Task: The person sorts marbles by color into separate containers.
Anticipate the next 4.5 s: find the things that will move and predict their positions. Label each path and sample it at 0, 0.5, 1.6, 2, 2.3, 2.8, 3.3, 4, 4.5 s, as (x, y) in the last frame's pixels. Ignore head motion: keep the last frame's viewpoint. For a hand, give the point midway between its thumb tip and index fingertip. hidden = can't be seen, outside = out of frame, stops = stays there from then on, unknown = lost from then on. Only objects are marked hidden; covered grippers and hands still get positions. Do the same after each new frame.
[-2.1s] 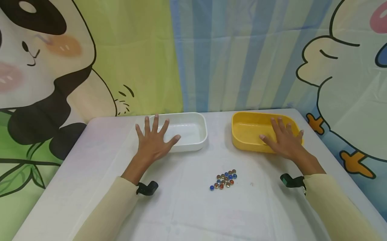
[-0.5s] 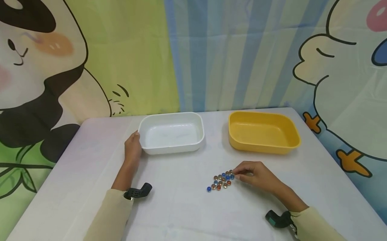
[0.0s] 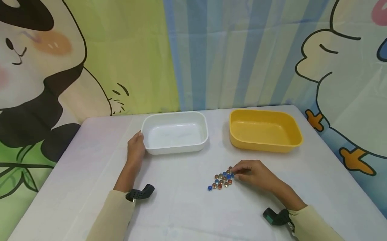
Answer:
white plastic tub: (175, 133) (177, 132) (179, 132) (181, 133) (182, 134) (184, 135) hidden hidden (183, 135)
blue glass marble: (233, 176) (233, 175) (236, 171) (237, 170) (237, 169) (238, 158) (226, 142) (219, 133) (215, 129)
left hand: (138, 132) (140, 129) (151, 133) unknown
right hand: (232, 176) (231, 177) (235, 172) (236, 171) (236, 170) (237, 159) (225, 143) (218, 134) (213, 129)

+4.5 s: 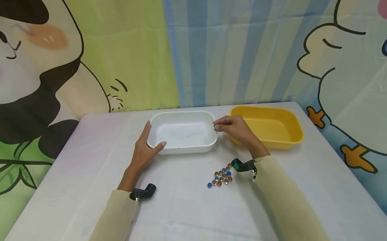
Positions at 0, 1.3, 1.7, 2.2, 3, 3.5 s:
blue glass marble: (215, 127) (207, 118) (207, 118) (166, 132) stops
right hand: (213, 126) (206, 116) (206, 116) (207, 115) (205, 119) (202, 122)

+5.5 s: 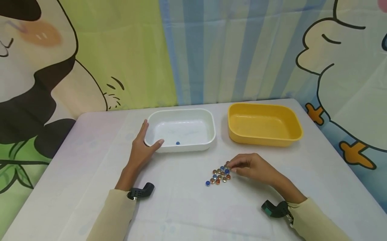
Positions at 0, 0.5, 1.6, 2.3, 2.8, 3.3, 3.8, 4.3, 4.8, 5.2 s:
blue glass marble: (227, 171) (227, 172) (227, 170) (228, 161) (229, 148) (225, 143) (220, 138) (218, 134) (212, 128) (209, 126)
right hand: (229, 170) (226, 172) (225, 171) (228, 162) (228, 151) (224, 145) (219, 139) (217, 135) (210, 128) (207, 125)

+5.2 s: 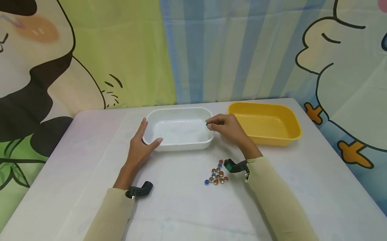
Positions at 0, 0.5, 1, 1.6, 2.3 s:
blue glass marble: (208, 125) (207, 121) (205, 116) (205, 112) (186, 134)
right hand: (207, 124) (206, 121) (204, 116) (203, 111) (203, 112)

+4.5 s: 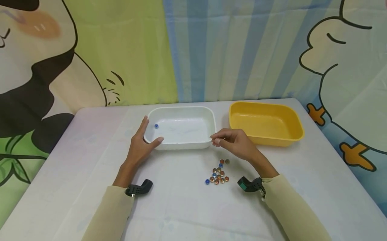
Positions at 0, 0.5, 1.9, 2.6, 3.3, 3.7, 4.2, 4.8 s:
blue glass marble: (221, 165) (221, 165) (221, 165) (221, 162) (220, 154) (220, 142) (217, 132) (214, 127)
right hand: (212, 141) (214, 154) (218, 166) (218, 163) (219, 156) (218, 144) (216, 133) (212, 127)

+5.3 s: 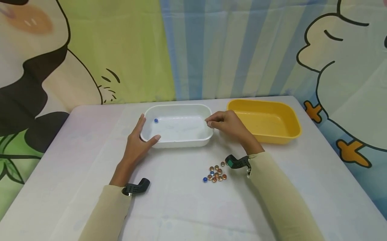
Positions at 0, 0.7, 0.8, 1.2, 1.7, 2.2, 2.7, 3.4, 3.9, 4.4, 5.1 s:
blue glass marble: (207, 123) (206, 119) (205, 118) (203, 115) (200, 115) (169, 129) stops
right hand: (207, 123) (205, 118) (204, 116) (202, 114) (202, 113) (203, 111) (201, 115) (199, 129) (200, 146) (202, 165) (200, 179)

